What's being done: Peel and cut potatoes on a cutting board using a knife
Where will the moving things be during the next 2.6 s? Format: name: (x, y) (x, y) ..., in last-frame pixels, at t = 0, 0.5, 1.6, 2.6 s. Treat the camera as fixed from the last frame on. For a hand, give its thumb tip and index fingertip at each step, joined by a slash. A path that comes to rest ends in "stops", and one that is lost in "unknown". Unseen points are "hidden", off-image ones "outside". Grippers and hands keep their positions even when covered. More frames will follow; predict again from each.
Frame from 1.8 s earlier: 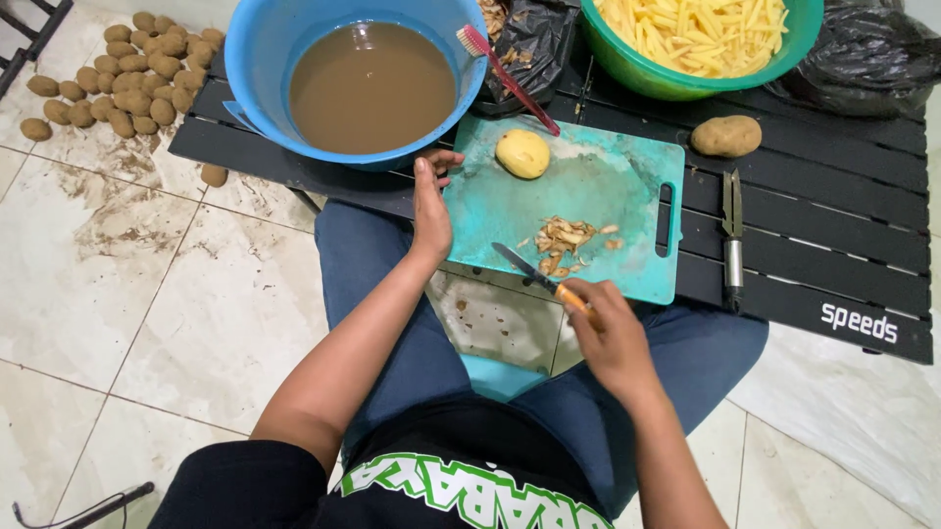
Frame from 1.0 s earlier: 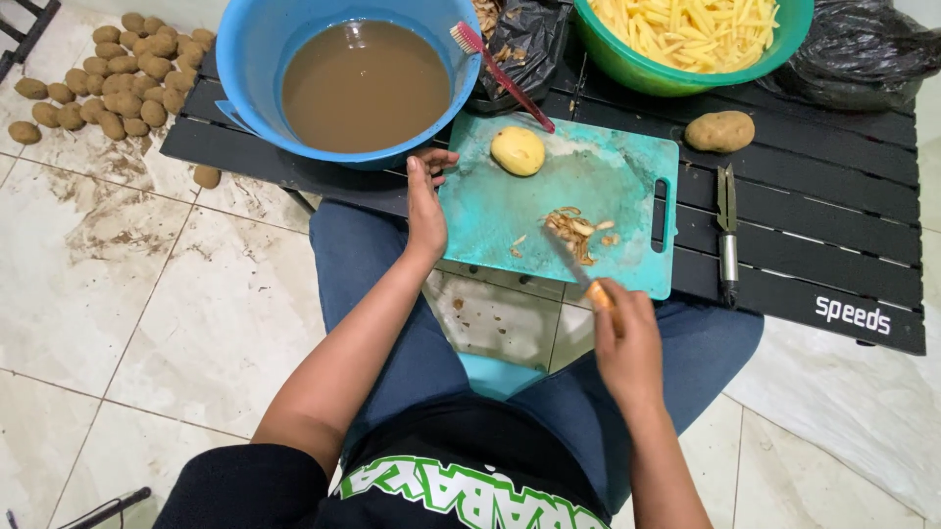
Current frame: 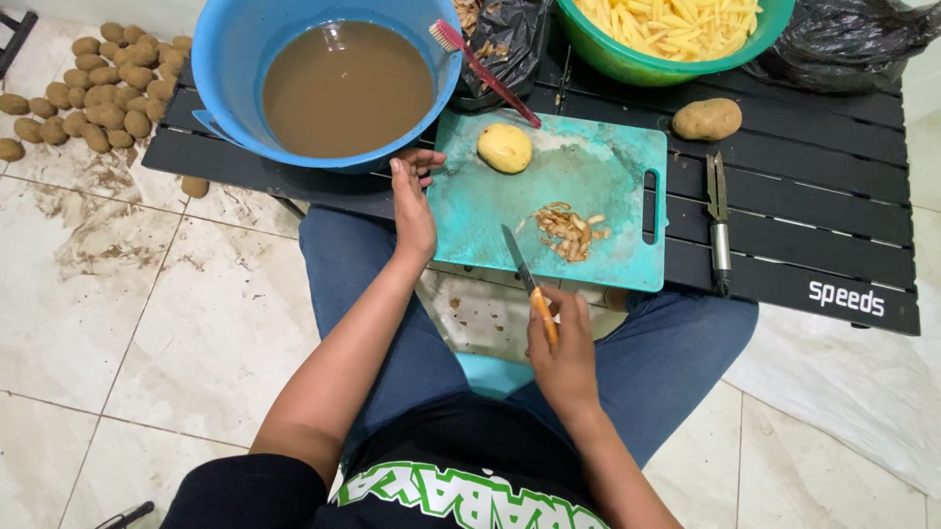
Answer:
orange-handled knife: (529, 287) (534, 275) (599, 241) (627, 200)
left hand: (394, 164)/(435, 160) (393, 162)/(435, 158) (395, 164)/(433, 161) (561, 225)/(561, 208)
right hand: (540, 315)/(545, 288) (544, 303)/(544, 279) (602, 271)/(610, 251) (602, 240)/(591, 232)

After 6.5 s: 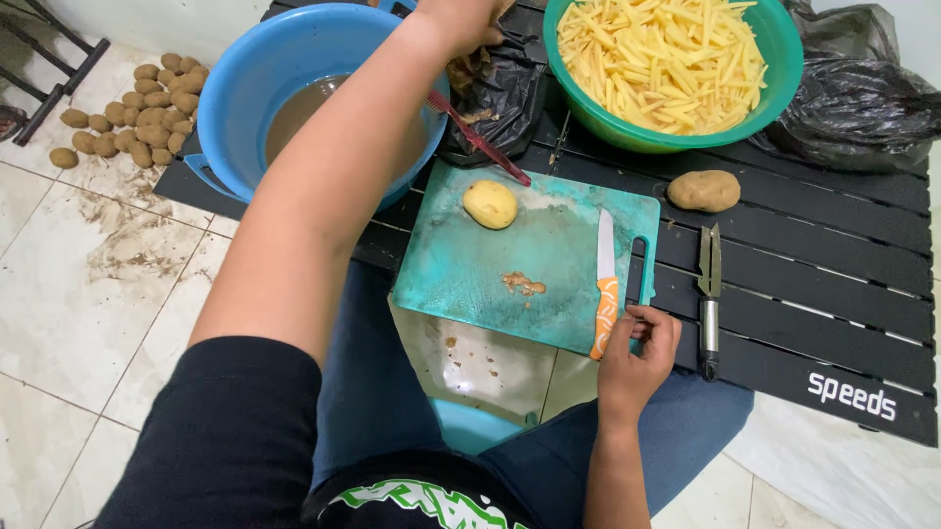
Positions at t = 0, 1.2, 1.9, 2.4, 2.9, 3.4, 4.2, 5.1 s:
pink toothbrush: (476, 140) (472, 127) (578, 235) stops
black plastic bag of peels: (497, 96) (495, 85) (499, 92) (497, 77) (500, 74) (521, 60) (521, 62) (532, 67)
left hand: (497, 33)/(481, 25) outside/(496, 32) (475, 145)/(479, 100) (466, 41)/(460, 51) (478, 61)/(483, 75) (462, 42)/(471, 44) outside (515, 23)/(494, 37)
right hand: (632, 319)/(628, 309) (491, 154)/(490, 135) (551, 190)/(565, 193) (535, 86)/(550, 105) (522, 44)/(537, 63) (596, 30)/(600, 54) (495, 177)/(483, 165) (487, 176)/(508, 158)

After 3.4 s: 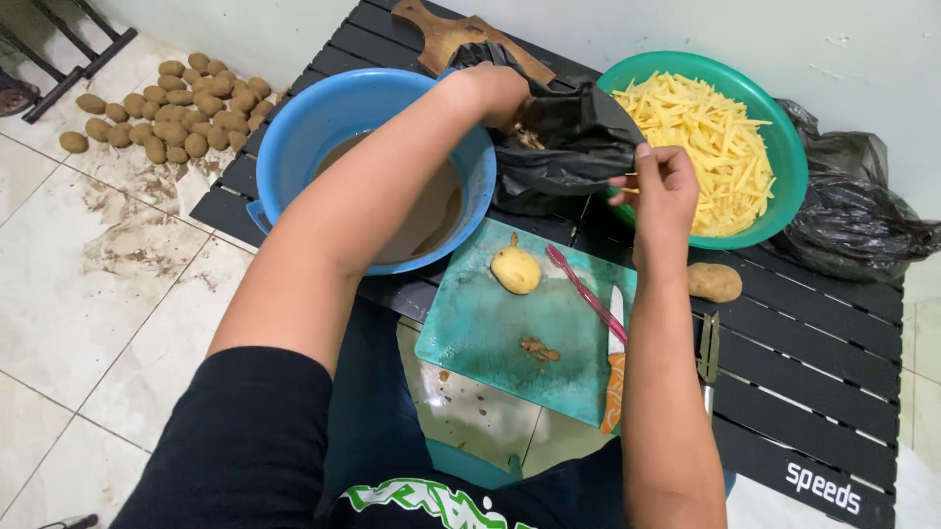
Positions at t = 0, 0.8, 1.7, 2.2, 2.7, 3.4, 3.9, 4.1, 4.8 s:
left hand: (509, 118)/(517, 119) (551, 47)/(539, 67) (575, 133)/(555, 142) (547, 152)/(542, 164) (487, 223)/(491, 221) (537, 341)/(539, 332) (536, 361)/(539, 357) (536, 355)/(540, 352) (527, 364)/(538, 345)
right hand: (644, 149)/(644, 169) (521, 240)/(512, 229) (516, 240)/(538, 227) (531, 244)/(538, 235) (507, 250)/(530, 227) (579, 177)/(578, 172) (646, 297)/(655, 287) (645, 342)/(652, 335) (585, 385)/(587, 380)

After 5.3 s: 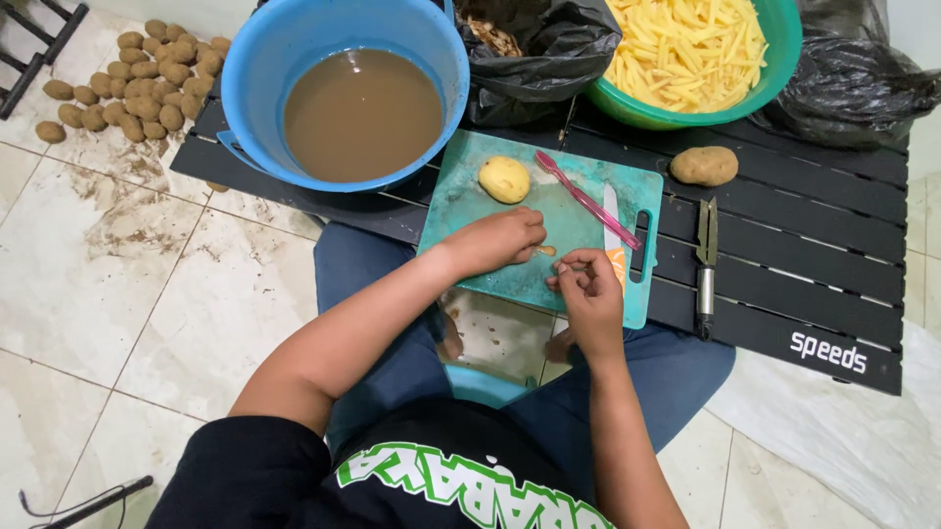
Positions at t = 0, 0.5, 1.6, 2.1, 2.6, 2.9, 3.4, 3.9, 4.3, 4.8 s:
small clump of peel scraps: (543, 248) (553, 215) hidden hidden hidden hidden hidden hidden hidden hidden
left hand: (528, 254)/(532, 246) (544, 219)/(541, 210) (497, 15)/(515, 32) (510, 41)/(512, 24) (541, 249)/(543, 238) (534, 254)/(529, 249) (533, 257)/(534, 238) (523, 99)/(517, 83) (475, 14)/(489, 8) (504, 174)/(507, 165)
right hand: (565, 265)/(565, 261) (605, 258)/(609, 252) (557, 246)/(559, 242) (570, 247)/(571, 250) (589, 256)/(590, 257) (580, 265)/(582, 264) (581, 259)/(580, 259) (582, 250)/(581, 249) (576, 248)/(576, 250) (571, 241)/(572, 240)

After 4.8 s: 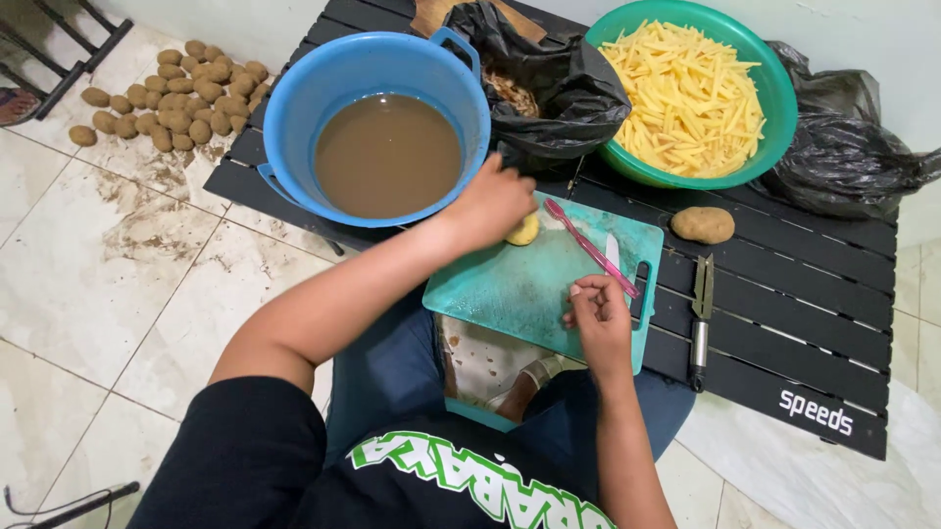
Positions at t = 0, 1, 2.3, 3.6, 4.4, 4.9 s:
peeled potato: (523, 229) (523, 229) (509, 220) (543, 275) (528, 280) (522, 282)
pink toothbrush: (590, 247) (590, 247) (590, 247) (590, 247) (573, 231) (489, 148)
left hand: (516, 220)/(519, 213) (544, 90)/(551, 61) (519, 226)/(515, 196) (529, 287)/(557, 272) (527, 303)/(536, 275) (527, 304)/(530, 276)
right hand: (576, 289)/(577, 289) (588, 321)/(591, 316) (553, 356)/(557, 346) (687, 334)/(723, 339) (589, 249)/(596, 242) (510, 160)/(515, 147)

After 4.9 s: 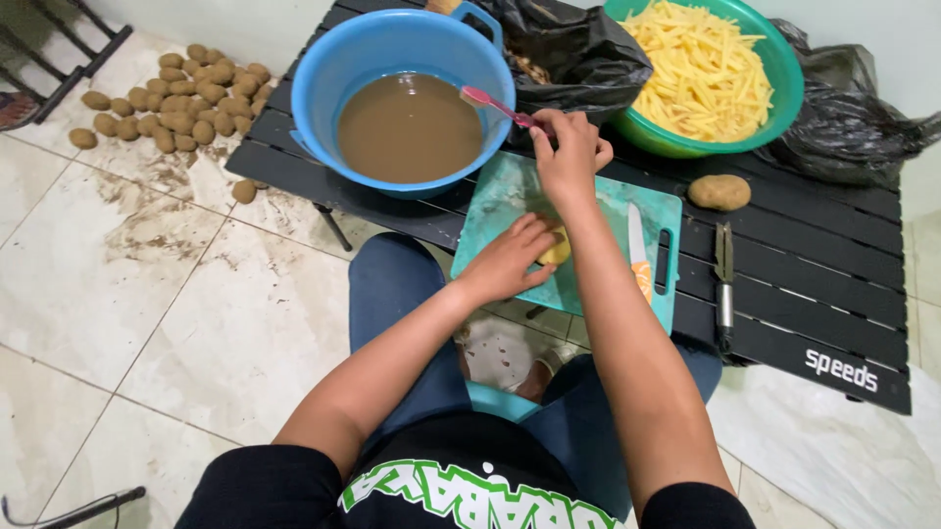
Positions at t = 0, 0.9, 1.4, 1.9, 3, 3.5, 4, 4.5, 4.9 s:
orange-handled knife: (640, 262) (637, 262) (636, 262) (635, 254) (611, 252) (586, 251) (586, 250) (588, 252) (585, 266)
peeled potato: (553, 245) (549, 243) (550, 243) (572, 234) (570, 239) stops
pink toothbrush: (515, 116) (534, 140) stops
left hand: (556, 270)/(558, 242) (551, 270)/(553, 226) (554, 271)/(540, 218) (556, 260)/(582, 221) (571, 257)/(566, 231) (570, 260)/(566, 233) (570, 258)/(564, 234) (644, 140)/(660, 91) (681, 213)/(711, 167)
right hand: (536, 128)/(540, 115) (592, 168)/(603, 149) (626, 287)/(649, 286) (632, 290)/(642, 279) (620, 283)/(618, 264) (597, 285)/(596, 266) (597, 285)/(598, 266) (594, 289)/(594, 277) (590, 300)/(594, 278)

